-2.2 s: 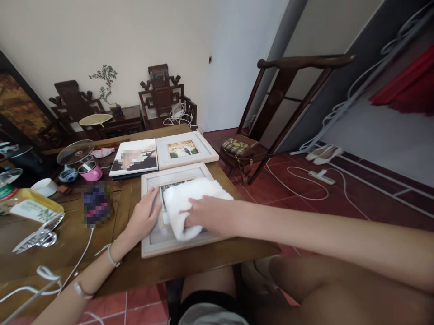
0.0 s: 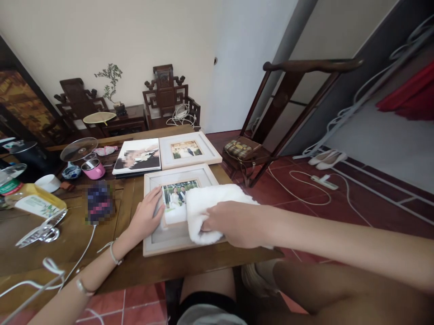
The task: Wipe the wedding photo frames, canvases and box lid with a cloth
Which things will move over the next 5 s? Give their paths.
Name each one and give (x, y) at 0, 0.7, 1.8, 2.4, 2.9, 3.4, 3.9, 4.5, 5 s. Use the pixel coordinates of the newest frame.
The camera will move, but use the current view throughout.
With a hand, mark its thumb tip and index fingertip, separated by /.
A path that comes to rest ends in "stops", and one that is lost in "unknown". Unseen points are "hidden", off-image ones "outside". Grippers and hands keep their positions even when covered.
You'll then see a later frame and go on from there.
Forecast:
white folded cloth: (216, 209) (193, 171) (195, 174) (203, 201) (198, 191) (194, 181) (205, 214) (190, 178) (197, 215)
right hand: (227, 230)/(207, 236) (195, 185)/(180, 184) (197, 191)/(178, 186) (214, 219)/(196, 226) (205, 208)/(184, 210) (197, 198)/(181, 197) (218, 235)/(199, 240) (193, 196)/(180, 194) (216, 234)/(197, 245)

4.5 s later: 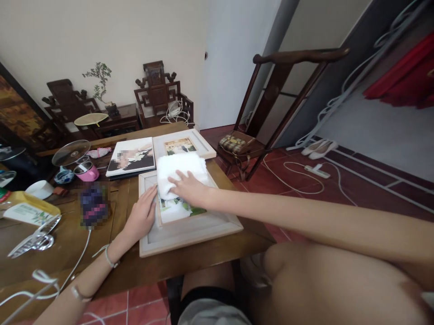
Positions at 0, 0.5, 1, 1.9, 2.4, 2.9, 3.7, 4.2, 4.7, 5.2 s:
white folded cloth: (181, 174) (188, 214) (182, 181) (188, 222) (179, 188) (171, 180) (200, 174) (173, 172) (200, 166) (184, 168)
left hand: (155, 202)/(160, 189) (153, 202)/(158, 189) (153, 203)/(157, 188) (152, 202)/(157, 188) (153, 203)/(156, 186) (149, 198)/(146, 179) (154, 201)/(155, 186) (153, 199)/(158, 196) stops
right hand: (185, 193)/(171, 192) (208, 234)/(188, 247) (189, 196)/(165, 197) (213, 234)/(184, 249) (187, 199)/(168, 206) (178, 199)/(162, 202) (200, 191)/(185, 190) (175, 188)/(163, 191) (203, 174)/(189, 178) (189, 178)/(176, 183)

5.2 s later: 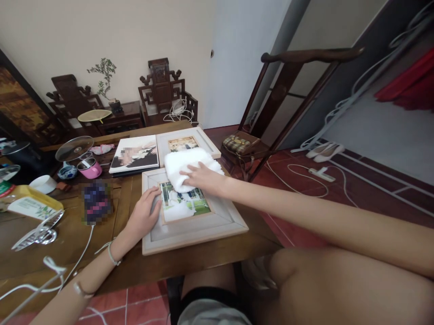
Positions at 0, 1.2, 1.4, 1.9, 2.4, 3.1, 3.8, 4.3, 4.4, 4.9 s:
white folded cloth: (191, 168) (196, 188) (192, 178) (189, 181) (196, 215) (186, 182) (189, 199) (182, 165) (183, 176) (190, 217)
left hand: (160, 200)/(164, 193) (158, 203)/(161, 194) (157, 203)/(160, 194) (158, 203)/(161, 194) (161, 202)/(163, 190) (158, 199)/(161, 187) (158, 199)/(161, 187) (155, 198)/(157, 186) stops
right hand: (196, 178)/(182, 182) (203, 205)/(186, 210) (196, 193)/(178, 193) (199, 195)/(181, 202) (217, 233)/(197, 245) (191, 198)/(175, 200) (206, 215)/(184, 224) (194, 180)/(173, 182) (191, 189)/(174, 192) (211, 237)/(188, 251)

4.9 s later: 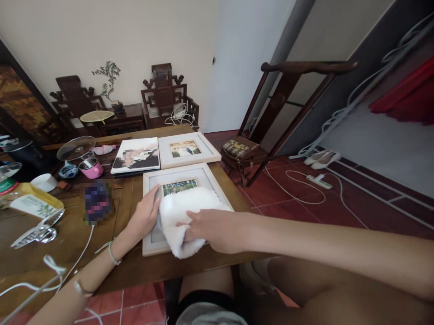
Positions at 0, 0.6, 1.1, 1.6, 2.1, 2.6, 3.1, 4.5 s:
white folded cloth: (190, 217) (183, 166) (182, 199) (198, 202) (160, 170) (193, 171) (203, 156) (198, 171)
left hand: (159, 198)/(159, 186) (159, 200)/(159, 187) (160, 200)/(159, 184) (163, 202)/(165, 191) (163, 203)/(166, 195) (161, 203)/(163, 192) stops
right hand: (208, 234)/(187, 246) (192, 181)/(173, 181) (183, 219)/(173, 222) (214, 213)/(196, 226) (177, 182)/(160, 184) (201, 183)/(185, 184) (209, 171)/(195, 170) (202, 188)/(183, 183)

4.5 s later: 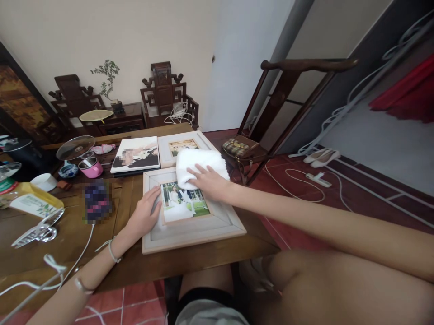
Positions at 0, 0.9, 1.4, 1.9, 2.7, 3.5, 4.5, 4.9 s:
white folded cloth: (201, 168) (209, 200) (200, 175) (221, 225) (194, 173) (197, 199) (200, 219) (193, 197)
right hand: (206, 185)/(186, 180) (221, 218)/(195, 220) (208, 195)/(187, 191) (248, 242)/(218, 252) (201, 193)/(179, 189) (206, 215)/(182, 216) (216, 246)/(200, 249) (204, 213)/(179, 216)

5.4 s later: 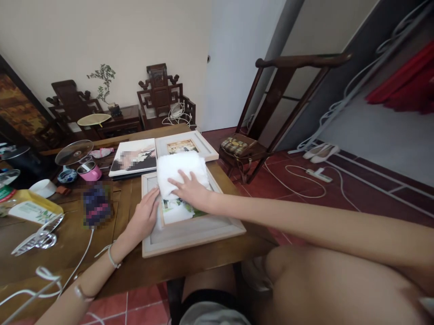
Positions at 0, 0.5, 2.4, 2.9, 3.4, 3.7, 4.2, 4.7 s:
white folded cloth: (182, 175) (187, 229) hidden (182, 163) (200, 190) (201, 218) (187, 167) (160, 174)
right hand: (186, 193)/(171, 193) (205, 260)/(179, 261) unknown

